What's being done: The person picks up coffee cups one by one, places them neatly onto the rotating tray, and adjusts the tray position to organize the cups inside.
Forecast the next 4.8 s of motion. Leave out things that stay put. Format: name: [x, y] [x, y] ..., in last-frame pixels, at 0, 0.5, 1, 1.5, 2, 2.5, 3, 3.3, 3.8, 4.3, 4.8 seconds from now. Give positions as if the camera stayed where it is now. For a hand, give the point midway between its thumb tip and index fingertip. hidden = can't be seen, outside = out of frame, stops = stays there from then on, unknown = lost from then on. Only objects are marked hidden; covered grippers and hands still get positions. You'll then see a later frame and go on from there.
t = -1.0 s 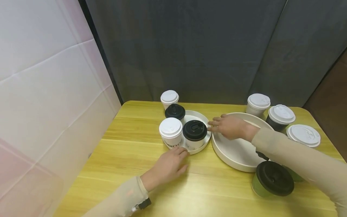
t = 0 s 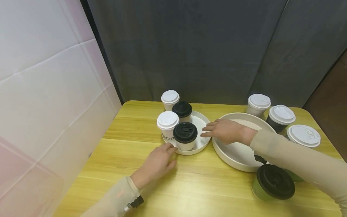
green cup with black lid: [273, 183] [273, 183] [273, 183] [273, 183] [273, 183] [273, 183] [273, 183] [270, 182] [268, 178] [257, 162] [242, 146]
left hand: [169, 154] [166, 152] [164, 144] [189, 147] [221, 158] [239, 174] [244, 179] [245, 180] [244, 177] [233, 164] [220, 151]
right hand: [202, 135] [201, 135] [202, 130] [215, 132] [236, 150] [254, 173] [259, 180] [258, 180] [255, 174] [245, 157] [231, 142]

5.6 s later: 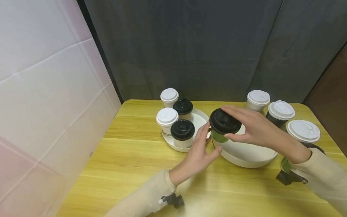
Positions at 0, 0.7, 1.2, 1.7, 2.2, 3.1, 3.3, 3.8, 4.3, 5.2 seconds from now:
green cup with black lid: [224, 125] [213, 111] [208, 111] [206, 115] [206, 118] stops
left hand: [208, 131] [201, 121] [199, 119] [197, 122] [196, 125] [195, 125] [195, 125] [195, 126] [199, 133] [196, 138]
right hand: [216, 122] [205, 108] [200, 107] [198, 110] [196, 113] [195, 114] unknown

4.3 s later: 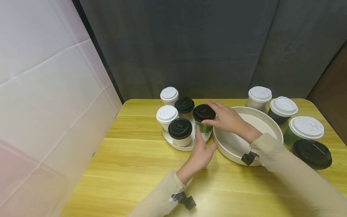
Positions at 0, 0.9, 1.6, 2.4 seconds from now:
left hand: [198, 132] [195, 137] [181, 107] [167, 90]
right hand: [196, 112] [201, 114] [200, 110] [180, 85]

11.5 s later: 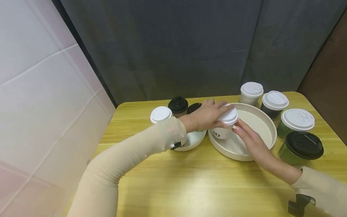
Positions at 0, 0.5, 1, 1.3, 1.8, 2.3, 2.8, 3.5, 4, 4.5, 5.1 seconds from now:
white printed cup with white lid: [224, 122] [225, 126] [225, 128] [225, 129] [226, 130] [226, 131] [224, 128] [224, 128] [224, 129] [222, 127] [220, 122]
left hand: [223, 117] [223, 121] [222, 124] [222, 126] [221, 127] [221, 127] [232, 134] [232, 163] [231, 167] [226, 163] [211, 155]
right hand: [227, 121] [226, 127] [226, 130] [225, 132] [226, 134] [227, 135] [233, 137] [239, 151] [239, 158] [239, 159] [235, 158]

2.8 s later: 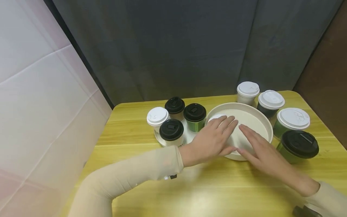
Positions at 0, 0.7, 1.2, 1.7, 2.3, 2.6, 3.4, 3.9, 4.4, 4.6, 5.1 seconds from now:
white printed cup with white lid: [220, 126] [220, 126] [220, 129] [219, 127] [217, 122] [217, 121] [217, 117] stops
left hand: [228, 134] [229, 163] [228, 167] [223, 163] [209, 156] [203, 152] [198, 144] [198, 143] [214, 147] [226, 148] [256, 148]
right hand: [230, 137] [235, 151] [236, 158] [236, 159] [232, 158] [229, 158] [225, 160] [227, 159] [252, 144] [269, 137] [285, 137]

